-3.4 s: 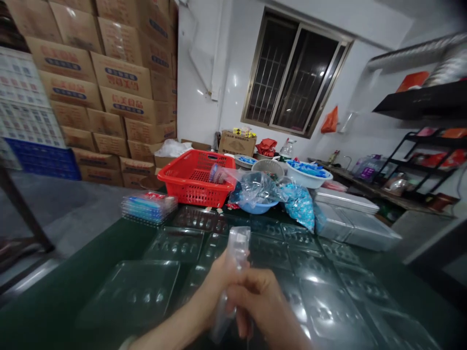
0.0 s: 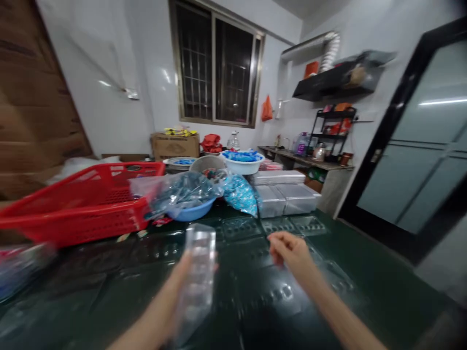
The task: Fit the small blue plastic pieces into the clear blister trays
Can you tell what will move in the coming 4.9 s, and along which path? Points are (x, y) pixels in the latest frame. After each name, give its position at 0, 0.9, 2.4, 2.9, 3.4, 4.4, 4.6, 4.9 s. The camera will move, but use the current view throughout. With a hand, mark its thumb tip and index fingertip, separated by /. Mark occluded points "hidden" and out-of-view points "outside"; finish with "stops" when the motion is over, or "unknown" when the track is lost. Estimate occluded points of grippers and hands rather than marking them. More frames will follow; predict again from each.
stack of clear blister trays: (197, 280) (192, 325) (190, 273) (214, 299) (203, 317) (204, 283) (210, 284) (216, 291)
clear blister tray: hidden hidden hidden hidden hidden (390, 256) (382, 279) (370, 272)
left hand: (197, 260)/(214, 265) (189, 278)/outside (195, 250)/(196, 242) (220, 265)/(238, 267) (206, 279)/(233, 286) (217, 260)/(219, 254) (223, 258)/(220, 245) (227, 261)/(225, 249)
right hand: (271, 240)/(267, 243) (189, 319)/(189, 343) (339, 257)/(339, 253) (206, 323)/(212, 332) (190, 341)/outside (412, 293)/(399, 287) (430, 313)/(406, 303) (408, 296)/(388, 285)

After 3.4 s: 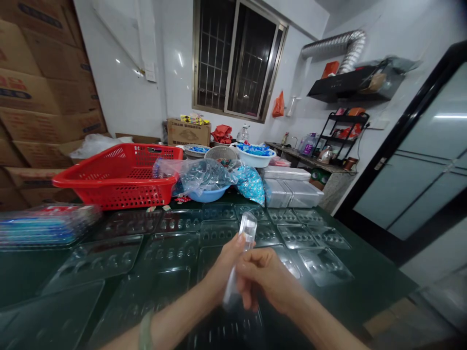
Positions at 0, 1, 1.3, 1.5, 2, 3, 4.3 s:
stack of clear blister trays: (242, 257) (235, 241) (237, 244) (242, 249) (267, 270) (243, 281) (260, 316)
clear blister tray: hidden (378, 245) (368, 264) (359, 258) (363, 263) stops
left hand: (242, 235)/(257, 245) (246, 226)/(243, 224) (248, 227)/(242, 219) (251, 229)/(246, 223) unknown
right hand: (238, 265)/(241, 283) (392, 273)/(382, 269) (403, 292)/(385, 283) (388, 278)/(373, 269) (265, 284)/(265, 292) (259, 301)/(265, 316) (259, 329)/(260, 340)

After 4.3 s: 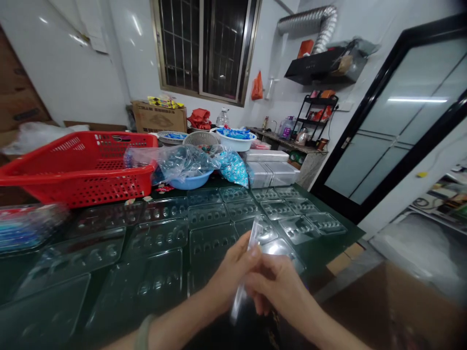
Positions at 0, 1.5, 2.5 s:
stack of clear blister trays: (247, 268) (228, 237) (202, 239)
clear blister tray: hidden (303, 235) (315, 248)
left hand: (259, 246)/(264, 240) (238, 224)/(235, 212) (215, 220)/(212, 211)
right hand: (246, 276)/(247, 285) (319, 258)/(319, 264) (343, 264)/(329, 260)

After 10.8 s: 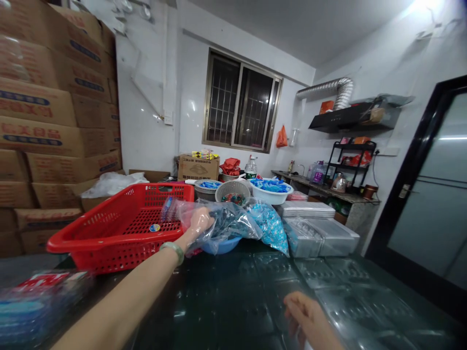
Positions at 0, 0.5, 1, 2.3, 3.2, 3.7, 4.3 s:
handful of small blue plastic pieces: hidden (195, 227) outside outside outside outside outside
right hand: (285, 297)/(284, 307) (279, 318)/(277, 325) outside outside outside outside outside

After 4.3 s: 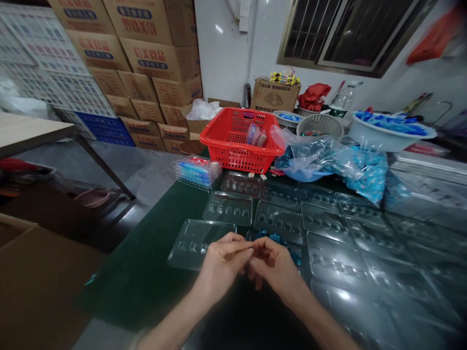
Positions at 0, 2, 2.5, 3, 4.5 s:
right hand: (249, 258)/(248, 254) (262, 252)/(265, 255) unknown

